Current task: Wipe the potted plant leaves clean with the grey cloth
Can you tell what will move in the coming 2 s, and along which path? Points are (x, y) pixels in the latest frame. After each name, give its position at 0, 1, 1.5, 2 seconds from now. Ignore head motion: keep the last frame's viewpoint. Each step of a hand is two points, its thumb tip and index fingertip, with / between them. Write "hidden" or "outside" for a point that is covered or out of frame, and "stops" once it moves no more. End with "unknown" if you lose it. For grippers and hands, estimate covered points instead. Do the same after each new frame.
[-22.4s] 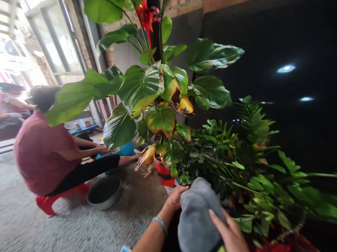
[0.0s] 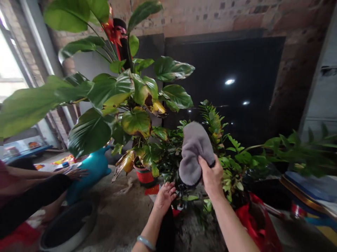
grey cloth with yellow underside: (195, 154) (191, 161) (191, 168) (203, 161)
left hand: (172, 185)/(169, 183) (168, 175)/(168, 174) (174, 179)/(175, 179) (175, 180)/(174, 182)
right hand: (198, 159)/(200, 156) (194, 159)/(195, 155) (196, 166)/(196, 159) (206, 162)/(210, 158)

